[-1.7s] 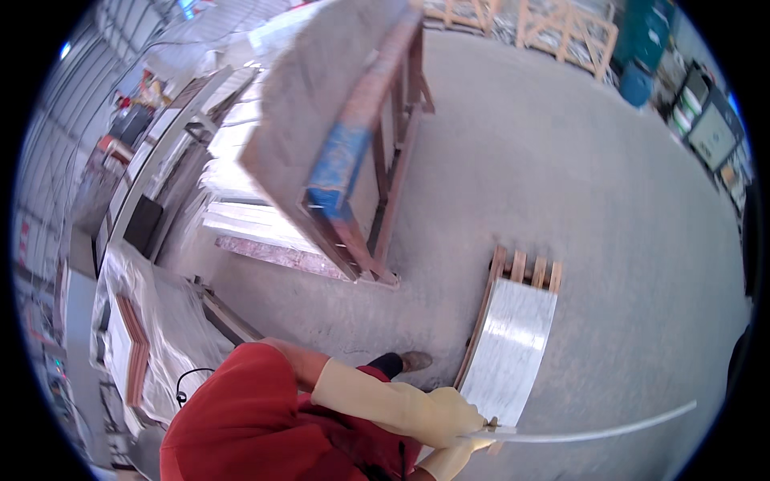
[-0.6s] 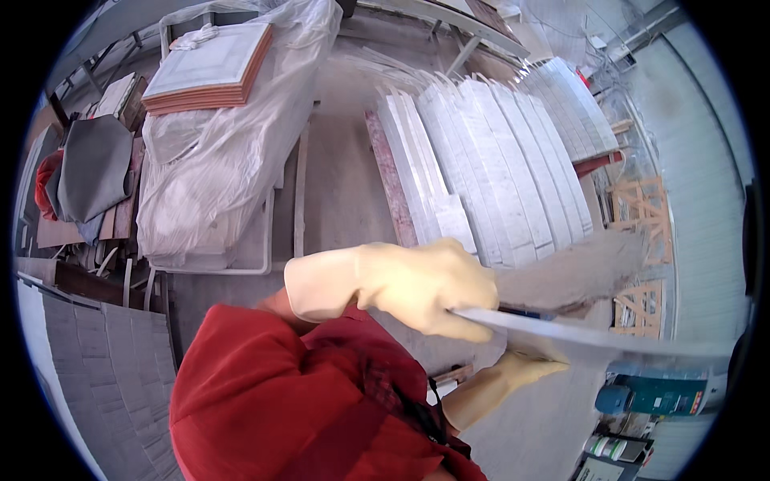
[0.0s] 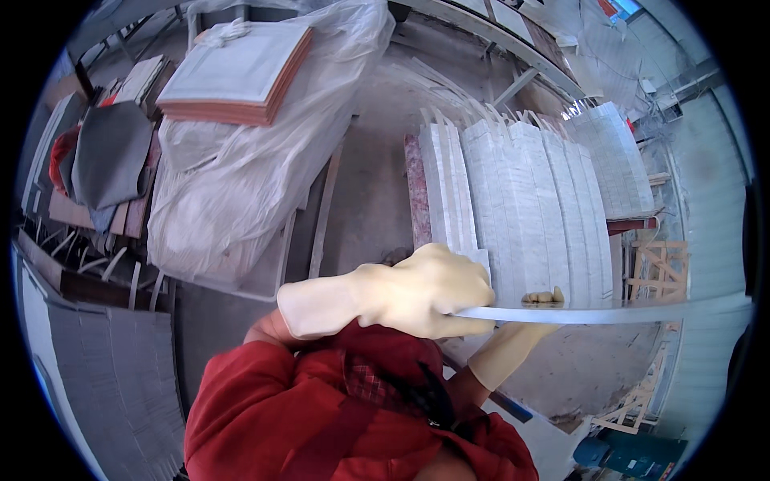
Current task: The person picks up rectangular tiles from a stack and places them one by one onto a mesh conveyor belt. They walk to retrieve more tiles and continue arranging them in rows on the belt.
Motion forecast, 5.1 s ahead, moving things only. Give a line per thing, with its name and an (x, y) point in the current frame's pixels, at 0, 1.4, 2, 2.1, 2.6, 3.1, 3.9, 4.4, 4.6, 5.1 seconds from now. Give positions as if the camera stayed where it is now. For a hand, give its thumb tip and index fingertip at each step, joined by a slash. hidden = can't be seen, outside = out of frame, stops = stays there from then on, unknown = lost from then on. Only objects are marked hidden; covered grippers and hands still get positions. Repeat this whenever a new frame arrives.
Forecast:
large white marble tile: (584, 315) (531, 29) (539, 20) (541, 23) (544, 20) (551, 25) (537, 33) (535, 37) (536, 39) (537, 45)
left hand: (483, 328)/(472, 308) (464, 3)/(458, 0) outside outside (512, 1)/(510, 2) (531, 11)/(528, 14) (530, 23)/(526, 28) (530, 33)/(524, 37) stops
right hand: (561, 294)/(557, 294) (500, 43)/(492, 40) (517, 37)/(505, 34) (524, 40)/(513, 42) (541, 40)/(533, 42) (560, 43)/(553, 47) (558, 44)/(553, 49) (556, 46)/(554, 52) (556, 49)/(555, 55) (555, 52)/(554, 59)

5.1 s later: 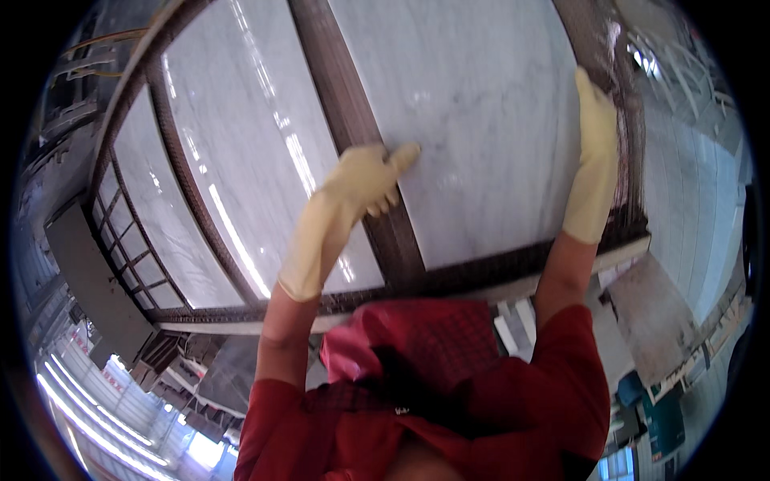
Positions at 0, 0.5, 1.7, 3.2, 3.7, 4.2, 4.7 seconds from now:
large white marble tile: (475, 108) (484, 123) (309, 128) stops
left hand: (417, 149)/(392, 181) (395, 180)/(388, 193) (276, 283)/(254, 275) (291, 382)/(288, 377) (309, 384)/(310, 379) (304, 393)/(313, 389) (347, 399)/(350, 394)
right hand: (577, 69)/(578, 78) (574, 64)/(576, 70) (372, 274)/(336, 250) (235, 278)/(213, 275) (235, 267)/(215, 262) (248, 305)/(236, 298) (240, 336)/(234, 327)

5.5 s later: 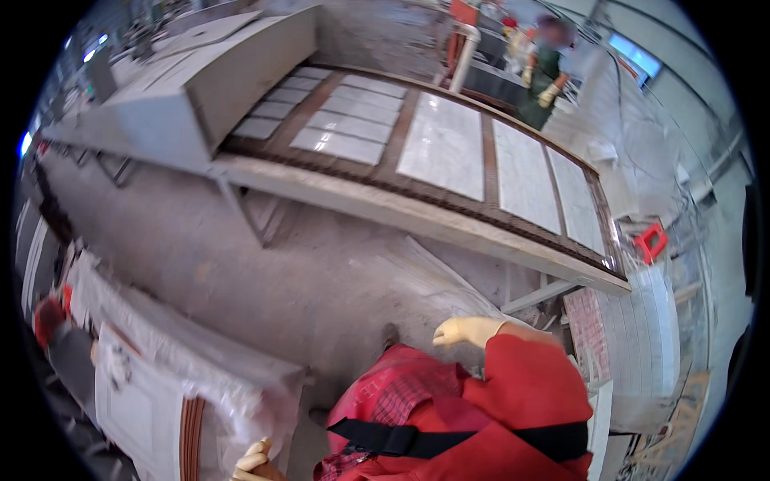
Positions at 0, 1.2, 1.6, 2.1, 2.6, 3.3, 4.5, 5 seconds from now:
left hand: (249, 446)/(271, 438) (490, 178)/(491, 179) (529, 187)/(532, 190) (530, 192)/(534, 196) (542, 193)/(549, 201) (538, 189)/(533, 203) (528, 189)/(533, 199) (514, 190)/(517, 182)
right hand: (439, 344)/(442, 344) (494, 314)/(492, 322) (494, 326)/(489, 334) (496, 321)/(490, 327) (492, 325)/(486, 330) (488, 321)/(482, 328) (489, 321)/(483, 326) (485, 327)/(478, 332)

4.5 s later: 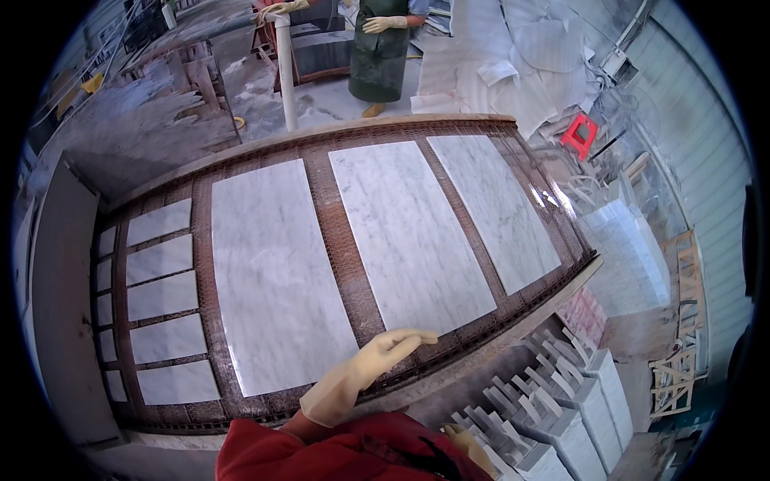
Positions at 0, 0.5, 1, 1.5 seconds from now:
left hand: (417, 339)/(431, 338) (395, 316)/(395, 294) (398, 328)/(396, 306) (426, 368)/(431, 348)
right hand: (444, 426)/(441, 425) (444, 425)/(439, 425) (437, 435)/(433, 435) (420, 464)/(415, 463)

